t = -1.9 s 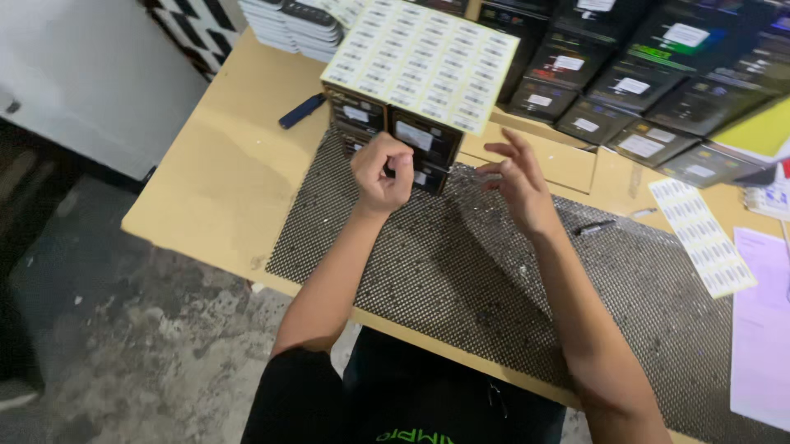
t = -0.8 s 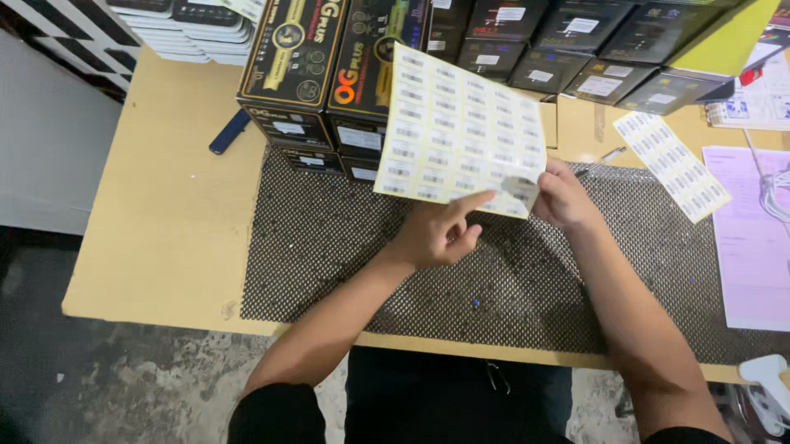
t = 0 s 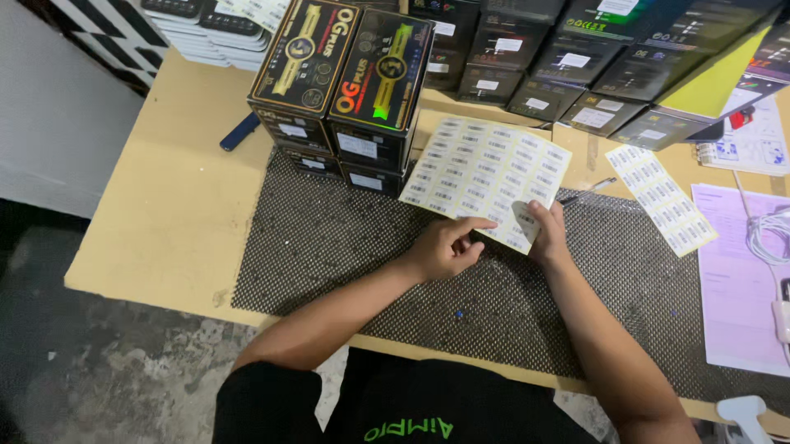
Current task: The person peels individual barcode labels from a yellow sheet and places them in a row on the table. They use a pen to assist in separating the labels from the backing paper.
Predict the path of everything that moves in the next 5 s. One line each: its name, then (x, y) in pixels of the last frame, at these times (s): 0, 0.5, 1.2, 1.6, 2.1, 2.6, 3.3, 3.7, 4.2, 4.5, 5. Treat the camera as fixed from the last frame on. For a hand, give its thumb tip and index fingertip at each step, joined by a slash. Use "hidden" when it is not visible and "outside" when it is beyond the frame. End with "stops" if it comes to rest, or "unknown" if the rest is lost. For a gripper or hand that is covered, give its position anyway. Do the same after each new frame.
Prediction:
yellow barcode label sheet: (486, 179) (509, 205) (509, 199) (504, 196) (493, 201) (499, 209) (517, 252) (545, 278) (515, 303) (496, 305) (496, 319)
pair of white barcode labels: hidden hidden hidden hidden hidden hidden (562, 266) (559, 307) (545, 342) (537, 341) (531, 355)
pair of white barcode labels: hidden hidden hidden hidden hidden hidden hidden (568, 275) (545, 303) (529, 303) (519, 317)
pair of white barcode labels: hidden hidden hidden hidden hidden hidden hidden (579, 260) (547, 287) (526, 287) (517, 300)
pair of white barcode labels: hidden hidden hidden hidden hidden hidden hidden (589, 247) (549, 272) (520, 268) (518, 281)
pair of white barcode labels: hidden hidden hidden hidden hidden hidden hidden (597, 233) (551, 256) (521, 247) (520, 261)
left hand: (481, 252)/(495, 232) (478, 238)/(474, 242) (462, 214)/(469, 205) (455, 212)/(466, 206) (454, 211)/(465, 206) (461, 212)/(463, 199) (464, 234)/(463, 207) (503, 322)/(513, 303) (534, 349)/(537, 350) (532, 350)/(533, 346) (533, 360)/(533, 359)
right hand: (528, 201)/(526, 205) (576, 200)/(574, 183) (548, 199)/(542, 189) (544, 198)/(542, 187) (541, 198)/(534, 183) (541, 194)/(541, 195) (561, 277)/(562, 240) (546, 323)/(555, 288) (533, 345)/(538, 321) (527, 341)/(530, 329) (532, 355)/(527, 344)

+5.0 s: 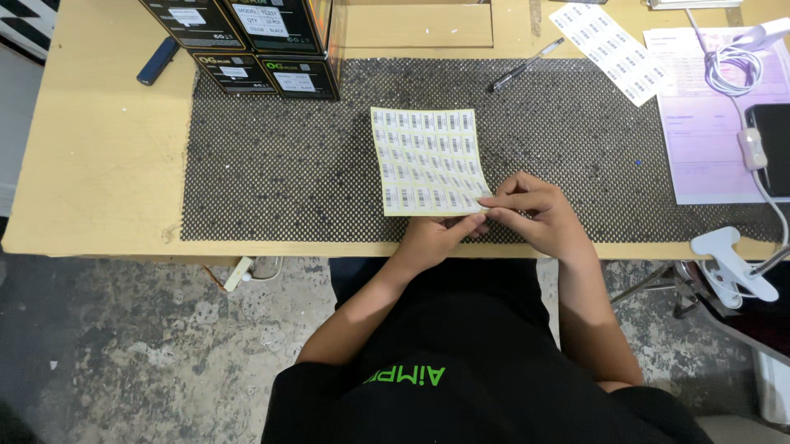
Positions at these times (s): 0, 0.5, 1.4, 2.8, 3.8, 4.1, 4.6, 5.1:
yellow barcode label sheet: (428, 163) (432, 167) (439, 167) (436, 169) (439, 173) (431, 183) (439, 185) (442, 183)
pair of white barcode labels: (476, 202) (482, 210) (615, 253) (605, 256) stops
pair of white barcode labels: (469, 183) (472, 190) (489, 187) (485, 184) (484, 180) (482, 189) (487, 209) (503, 199)
pair of white barcode labels: (464, 165) (466, 171) (481, 169) (477, 169) (485, 157) (477, 171) (481, 192) (489, 188)
pair of white barcode labels: (462, 144) (461, 149) (474, 151) (469, 149) (484, 139) (473, 160) (481, 176) (487, 172)
pair of white barcode labels: (459, 121) (457, 124) (470, 126) (463, 125) (483, 124) (469, 145) (482, 155) (487, 152)
left hand: (488, 220)/(491, 222) (502, 230)/(485, 212) (482, 237)/(483, 239) (484, 234)/(489, 221) (477, 231)/(475, 203) (473, 221)/(477, 199) (484, 232)/(484, 201) (487, 232)/(483, 211)
right hand: (489, 219)/(482, 208) (490, 232)/(491, 222) (611, 266)/(624, 248) (600, 265)/(601, 253) (473, 218)/(481, 174) (476, 217)/(479, 192) (486, 235)/(487, 215) (507, 219)/(510, 216)

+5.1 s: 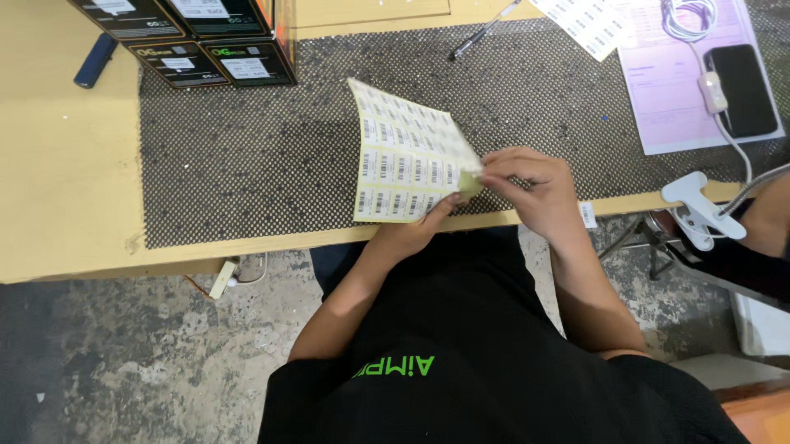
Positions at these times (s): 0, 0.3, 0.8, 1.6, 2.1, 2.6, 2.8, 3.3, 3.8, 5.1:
yellow barcode label sheet: (410, 158) (415, 162) (417, 161) (419, 159) (419, 159) (418, 161) (426, 149) (387, 187) (404, 195) (383, 171)
pair of white barcode labels: (473, 168) (551, 181) (567, 212) (558, 218) stops
pair of white barcode labels: (458, 158) (464, 154) (467, 154) (469, 154) (468, 155) (469, 153) (482, 145) (443, 182) (460, 191) (540, 217)
pair of white barcode labels: (454, 142) (458, 139) (461, 138) (463, 138) (461, 140) (464, 140) (484, 118) hidden hidden (437, 147)
pair of white barcode labels: (451, 121) (454, 118) (459, 117) (463, 117) (461, 118) (459, 120) (486, 97) hidden hidden hidden
left hand: (460, 203)/(454, 181) (456, 200)/(453, 180) (455, 205)/(452, 171) (456, 204)/(454, 172) (458, 204)/(454, 173) (457, 206)/(446, 171) (456, 215)/(446, 178) (442, 234)/(431, 190) (439, 238)/(446, 209) (424, 207)/(403, 171)
right hand: (480, 187)/(482, 184) (551, 194)/(558, 185) (561, 223)/(573, 205) (554, 226)/(555, 219) (545, 231)/(553, 214) (541, 247)/(550, 219) (513, 241)/(515, 181) (449, 197)/(440, 190) (467, 214)/(462, 196) (531, 229)/(543, 211)

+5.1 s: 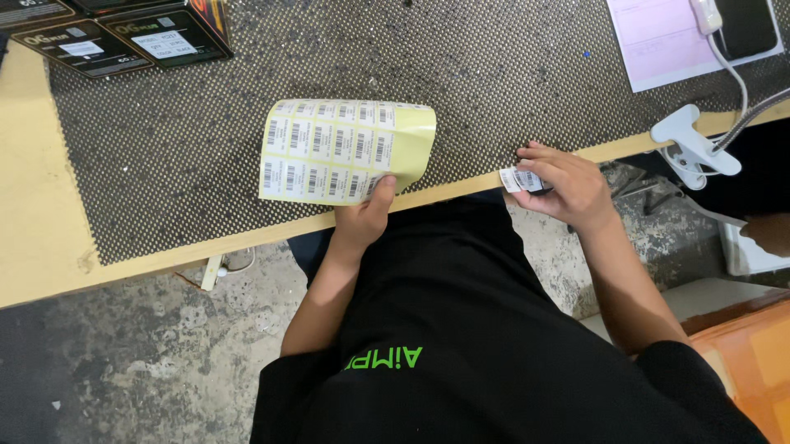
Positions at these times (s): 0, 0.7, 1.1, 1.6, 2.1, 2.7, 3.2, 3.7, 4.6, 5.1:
yellow barcode label sheet: (346, 149) (346, 145) (348, 143) (351, 139) (349, 137) (343, 142) (348, 127) (410, 101) (395, 137) (386, 157)
pair of white barcode labels: (401, 115) (410, 100) hidden hidden hidden hidden (416, 92) (468, 95) (450, 115) (446, 141)
pair of white barcode labels: hidden hidden hidden hidden hidden hidden hidden (475, 61) (443, 70) (424, 105)
left hand: (396, 184)/(367, 147) (398, 183)/(367, 144) (397, 175)/(378, 142) (401, 174)/(377, 133) (399, 173)/(375, 131) (392, 178)/(373, 141) (403, 191)/(389, 155) (326, 183)/(345, 137) (356, 193)/(355, 154) (360, 205)/(375, 181)
right hand: (513, 192)/(524, 172) (503, 197)/(516, 178) (509, 197)/(515, 185) (509, 190)/(511, 189) (509, 190)/(507, 185) (501, 231)/(501, 182) (431, 147)/(426, 82) (459, 139)/(463, 82) (453, 154)/(449, 111) (450, 180)/(442, 145)

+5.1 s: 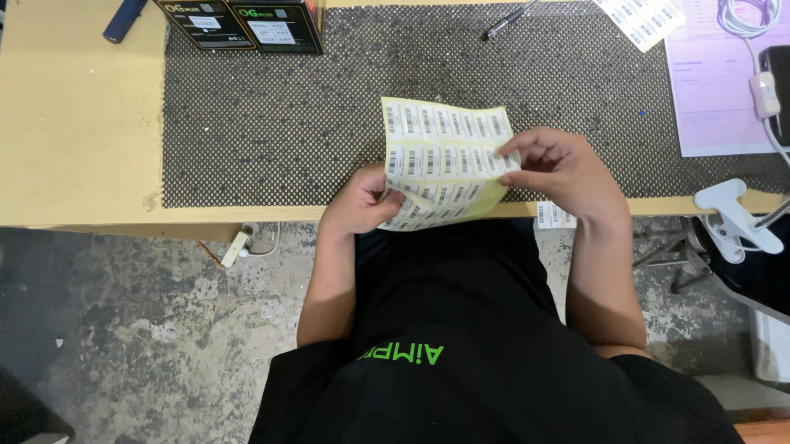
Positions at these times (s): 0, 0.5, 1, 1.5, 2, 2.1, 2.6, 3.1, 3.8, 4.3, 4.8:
yellow barcode label sheet: (446, 163) (451, 157) (420, 159) (418, 159) (418, 159) (418, 159) (419, 158) (418, 159) (419, 158) (419, 161) (434, 167)
pair of white barcode labels: (505, 159) (510, 147) (537, 209) (536, 210) (536, 211) (536, 211) (534, 213) (529, 211) stops
pair of white barcode labels: (491, 123) (508, 108) (458, 106) (456, 108) (456, 107) (456, 107) (457, 107) (456, 106) (457, 107) (471, 113) (499, 120)
left hand: (410, 203)/(430, 183) (404, 202)/(432, 183) (379, 183)/(393, 147) (379, 183)/(392, 145) (377, 182)/(393, 145) (377, 182)/(393, 144) (377, 182)/(393, 143) (377, 182)/(391, 144) (376, 183)/(391, 148) (377, 193)/(390, 170) (398, 190)/(407, 170)
right hand: (500, 196)/(500, 162) (511, 160)/(517, 149) (529, 218)/(534, 207) (530, 220)/(537, 207) (531, 217)/(538, 208) (531, 218)/(539, 208) (524, 224)/(529, 219) (512, 230)/(519, 218) (513, 241)/(517, 218) (484, 185)/(524, 94) (483, 177)/(491, 126)

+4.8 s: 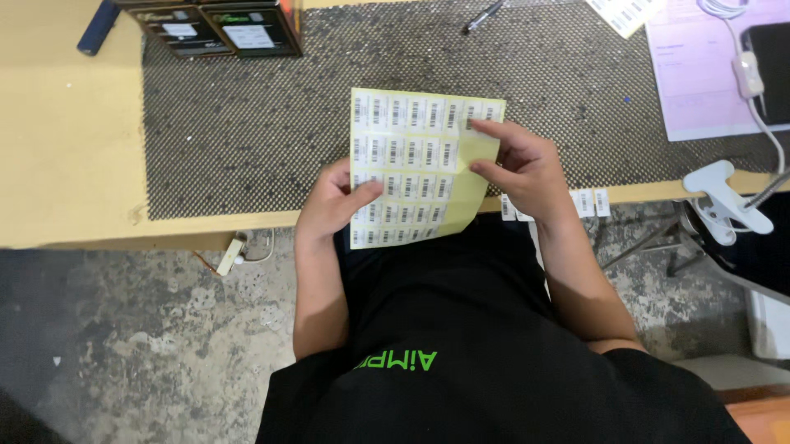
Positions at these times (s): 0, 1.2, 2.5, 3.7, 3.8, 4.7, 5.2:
yellow barcode label sheet: (421, 166) (420, 187) (423, 184) (391, 149) (391, 149) (367, 133) (381, 156)
black and clear pen: (485, 16) (485, 16) (485, 16) hidden hidden hidden (482, 155)
pair of white barcode labels: (483, 116) (476, 140) (483, 130) (494, 205) stops
left hand: (386, 191)/(393, 170) (398, 191)/(404, 184) (400, 191)/(403, 186) (362, 159)/(362, 150) (363, 159)/(362, 149) (331, 157)/(323, 136) (335, 170)/(333, 149)
right hand: (471, 174)/(475, 122) (469, 158)/(462, 150) (491, 141)/(498, 138) (485, 220)/(491, 202) (483, 221)/(488, 204) unknown

